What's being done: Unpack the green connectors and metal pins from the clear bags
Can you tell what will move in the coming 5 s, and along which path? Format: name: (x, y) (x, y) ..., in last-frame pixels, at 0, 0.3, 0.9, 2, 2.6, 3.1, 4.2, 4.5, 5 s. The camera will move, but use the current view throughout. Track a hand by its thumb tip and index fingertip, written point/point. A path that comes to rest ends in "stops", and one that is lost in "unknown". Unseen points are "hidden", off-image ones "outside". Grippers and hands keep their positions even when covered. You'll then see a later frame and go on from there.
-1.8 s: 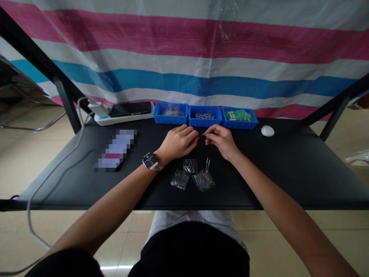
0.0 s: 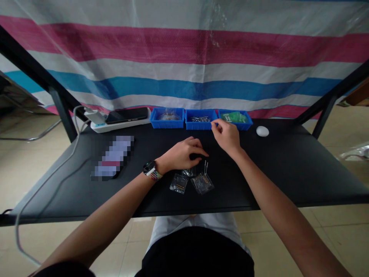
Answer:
thin metal pin: (205, 166) (204, 166) (199, 150) (195, 136) (197, 134) (197, 135) (197, 135) (211, 119) hidden
left hand: (200, 158)/(208, 157) (199, 160)/(206, 162) (195, 149)/(197, 150) (194, 135)/(193, 140) (194, 133)/(193, 139) (194, 137)/(192, 138) (193, 138)/(191, 138) (198, 142)/(197, 140) (207, 166)/(206, 163)
right hand: (212, 124)/(211, 126) (210, 130)/(207, 132) (203, 136)/(200, 138) (197, 137)/(201, 136) (201, 134)/(201, 138) (203, 133)/(202, 132) (201, 135)/(203, 134) (214, 121)/(216, 122) (217, 123)/(212, 124)

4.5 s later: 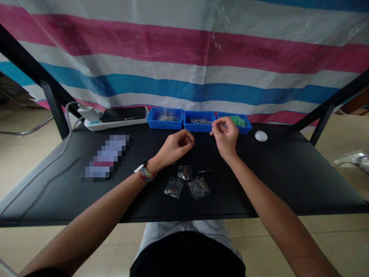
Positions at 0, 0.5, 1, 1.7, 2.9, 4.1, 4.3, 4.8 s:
thin metal pin: (205, 172) (205, 172) (201, 145) (197, 136) (195, 136) hidden hidden hidden
left hand: (195, 145)/(195, 143) (204, 171)/(203, 167) (197, 149)/(200, 148) (194, 136)/(193, 135) (191, 134)/(189, 135) (189, 141)/(191, 138) (191, 142)/(193, 140) (184, 135)/(185, 133)
right hand: (212, 124)/(215, 126) (215, 126)/(211, 127) (200, 137)/(197, 136) (199, 135)/(197, 139) (200, 137)/(199, 139) (217, 123)/(215, 118) (207, 132)/(204, 126) (188, 167)/(190, 166)

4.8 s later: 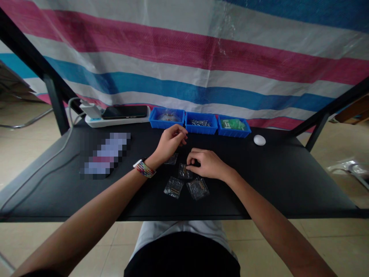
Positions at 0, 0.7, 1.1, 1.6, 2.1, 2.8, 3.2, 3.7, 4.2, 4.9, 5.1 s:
small clear plastic bag: (185, 172) (196, 142) (197, 140) (198, 139) (210, 134) hidden hidden hidden hidden hidden hidden
small clear plastic bag: (199, 188) (199, 188) (199, 188) (199, 188) (199, 188) (199, 188) (199, 188) (211, 167) (195, 139) (195, 146) (196, 146)
left hand: (185, 135)/(187, 134) (195, 140)/(192, 143) (193, 133)/(183, 148) (195, 139)/(192, 144) (195, 140)/(191, 148) (194, 154)/(195, 157) (194, 159)/(194, 161) (197, 153)/(195, 158) (195, 142)/(192, 144) (198, 143)/(195, 145) (198, 143)/(195, 145)
right hand: (188, 168)/(190, 166) (199, 140)/(200, 138) (200, 140)/(202, 142) (206, 136)/(204, 130) (212, 129)/(213, 129) (182, 122)/(179, 120) (198, 176)/(198, 166) (203, 172)/(205, 170) (198, 140)/(199, 140) (198, 141)/(200, 145) (198, 141)/(201, 145)

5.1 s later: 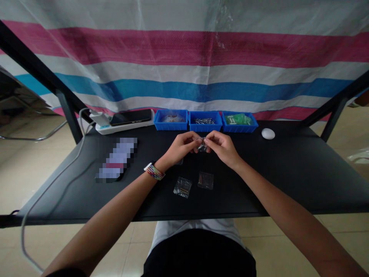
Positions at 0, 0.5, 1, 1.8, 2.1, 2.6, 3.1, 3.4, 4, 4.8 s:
small clear plastic bag: (201, 145) (201, 150) (197, 151) (200, 146) (199, 144) (201, 139) (203, 138) (201, 140) (202, 138) (199, 136)
left hand: (203, 142)/(201, 144) (202, 143)/(200, 148) (198, 143)/(194, 149) (202, 140)/(198, 146) (202, 141)/(197, 145) (195, 131)/(192, 146) (203, 139)/(199, 143) (202, 139)/(200, 143) (201, 138)/(199, 140) (199, 135)/(196, 139)
right hand: (203, 140)/(207, 144) (200, 144)/(206, 146) (197, 148)/(200, 148) (199, 145)/(203, 146) (200, 145)/(203, 145) (204, 140)/(208, 141) (212, 136)/(209, 130) (204, 139)/(205, 139) (207, 137)/(205, 127) (203, 138)/(198, 141)

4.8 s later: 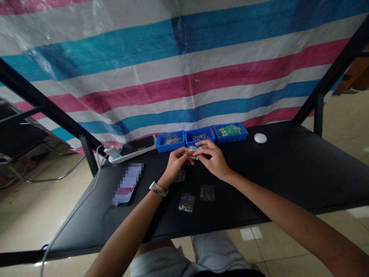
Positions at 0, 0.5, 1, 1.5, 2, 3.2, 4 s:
small clear plastic bag: (194, 152) (192, 152) (192, 155) (193, 154) (183, 143) hidden hidden
small clear plastic bag: (208, 192) (208, 192) (208, 192) (208, 192) (208, 192) (201, 179) (197, 163)
left hand: (193, 152)/(193, 155) (192, 151)/(190, 154) (191, 150)/(192, 159) (192, 151)/(192, 153) (184, 146)/(181, 143) (183, 153)/(184, 150) (198, 161)/(196, 164)
right hand: (198, 154)/(193, 157) (192, 153)/(195, 152) (195, 153)/(192, 154) (193, 154)/(197, 153) (196, 154)/(197, 149) (202, 176)/(197, 176) (197, 165)/(197, 159)

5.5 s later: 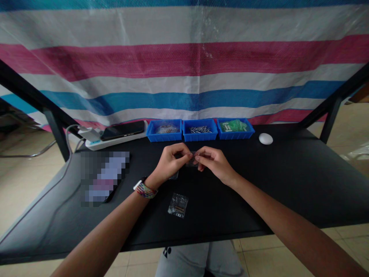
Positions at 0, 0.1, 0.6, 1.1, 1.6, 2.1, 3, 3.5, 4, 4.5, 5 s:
small clear plastic bag: (193, 158) (194, 158) (195, 151) (195, 149) (196, 151) (192, 151) hidden hidden hidden hidden hidden
small clear plastic bag: (178, 205) (178, 205) (178, 205) (178, 205) (178, 205) (178, 205) (178, 195) (195, 156) stops
left hand: (194, 155)/(189, 161) (195, 153)/(189, 160) (185, 140)/(187, 164) (192, 148)/(192, 155) (195, 150)/(193, 155) (190, 146)/(191, 155) (160, 133)/(158, 129) (196, 155)/(190, 159) (194, 149)/(190, 153) (193, 149)/(189, 153) (198, 154)/(196, 155)
right hand: (194, 158)/(195, 158) (194, 156)/(196, 157) (199, 153)/(198, 154) (206, 154)/(196, 144) (198, 153)/(200, 153) (200, 155)/(195, 158) (182, 201)/(180, 201) (198, 152)/(197, 154) (197, 153)/(199, 152) (198, 152)/(199, 155) (198, 155)/(201, 158)

